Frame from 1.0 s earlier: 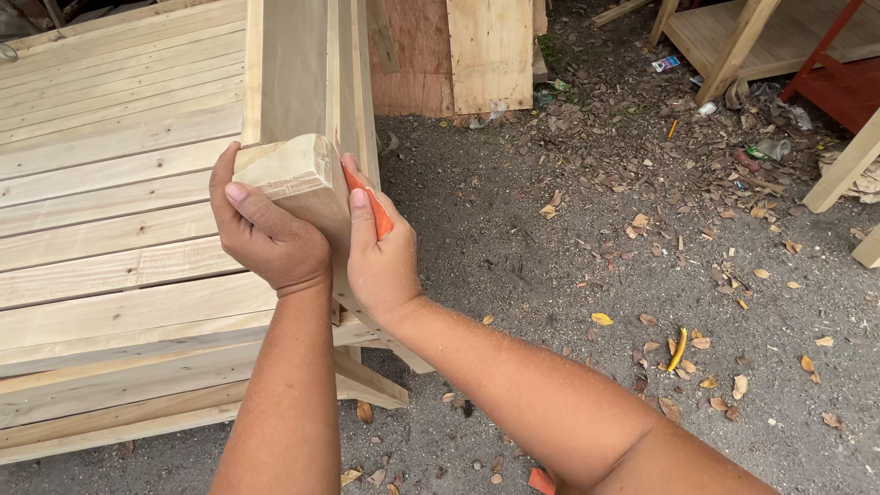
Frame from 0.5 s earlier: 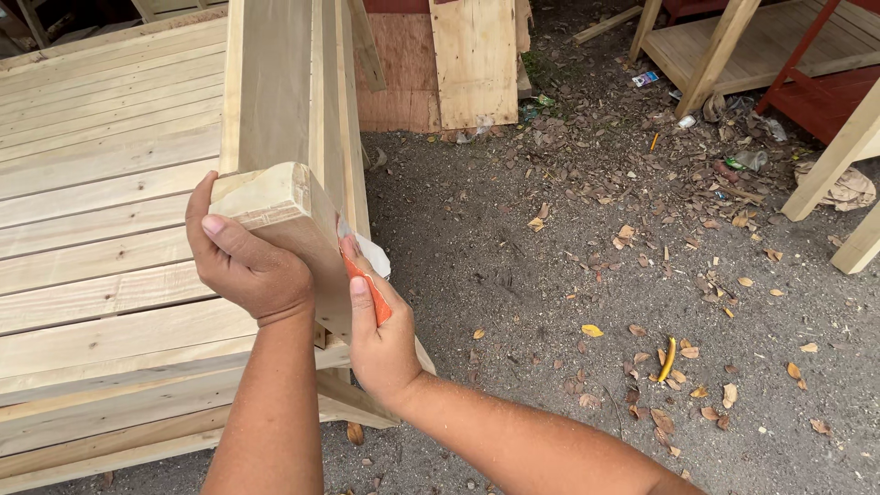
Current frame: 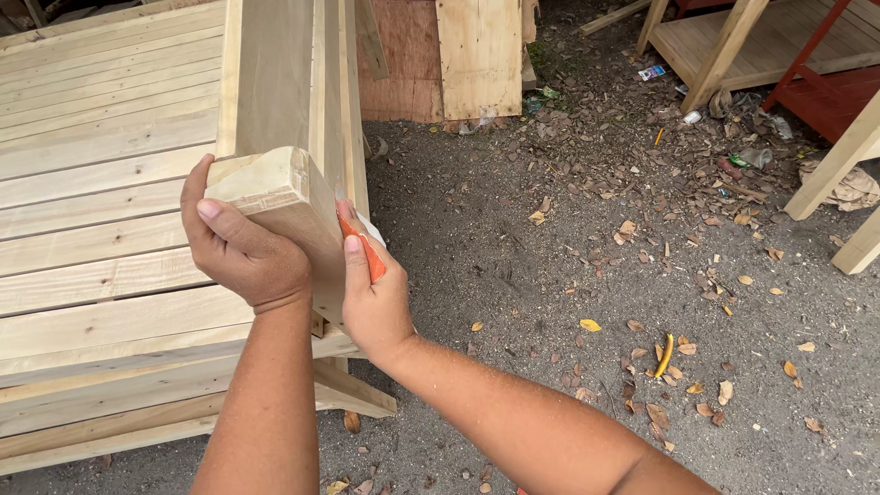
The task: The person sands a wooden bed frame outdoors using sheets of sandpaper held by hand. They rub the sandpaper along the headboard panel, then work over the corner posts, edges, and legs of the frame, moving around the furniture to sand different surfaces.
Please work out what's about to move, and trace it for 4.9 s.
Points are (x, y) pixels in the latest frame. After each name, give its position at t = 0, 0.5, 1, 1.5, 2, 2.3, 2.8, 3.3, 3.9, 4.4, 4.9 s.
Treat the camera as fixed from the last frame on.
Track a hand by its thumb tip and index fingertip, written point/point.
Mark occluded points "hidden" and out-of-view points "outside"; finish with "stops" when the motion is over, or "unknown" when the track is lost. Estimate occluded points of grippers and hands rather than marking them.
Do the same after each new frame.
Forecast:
orange sandpaper sheet: (366, 250) (366, 245) (380, 271) (386, 241) (389, 227) (392, 266) (388, 242) (386, 275) (374, 249) (384, 260) (418, 316)
left hand: (200, 202)/(211, 158) (202, 201)/(210, 157) (219, 199)/(221, 159) (294, 231)/(303, 203) (302, 241)/(308, 214) (298, 247)/(304, 217) (294, 245)/(304, 223) (283, 251)/(296, 228) (279, 256)/(294, 228) (279, 259)/(294, 231) (279, 263)/(294, 245)
right hand: (355, 247)/(344, 215) (353, 242)/(343, 206) (363, 256)/(354, 222) (377, 231)/(368, 196) (374, 225)/(359, 198) (381, 250)/(376, 216) (377, 247)/(366, 219) (372, 260)/(367, 225) (367, 261)/(356, 227) (377, 260)/(367, 236) (409, 312)/(400, 302)

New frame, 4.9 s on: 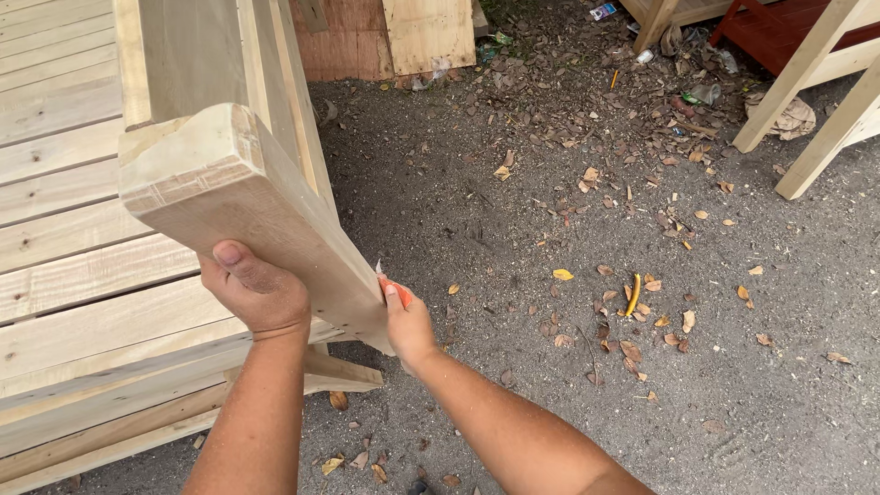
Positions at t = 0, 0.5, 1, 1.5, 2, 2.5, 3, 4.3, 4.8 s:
orange sandpaper sheet: (396, 289) (384, 286) (383, 280) (396, 279) (392, 272) (401, 303) (400, 296) (397, 293) (406, 304)
left hand: (231, 251)/(246, 228) (231, 255)/(249, 231) (238, 245)/(251, 217) (247, 230)/(253, 197) (257, 253)/(249, 212) (315, 311)/(324, 312) (317, 307)/(326, 309) (322, 318)/(319, 296) (323, 315)/(326, 310)
right hand: (386, 285)/(374, 276) (373, 272)/(360, 254) (374, 266)/(359, 251) (381, 274)/(375, 272) (378, 265)/(368, 246) (394, 294)/(382, 283) (392, 292)/(380, 280) (391, 298)/(378, 276) (398, 303)/(383, 294)

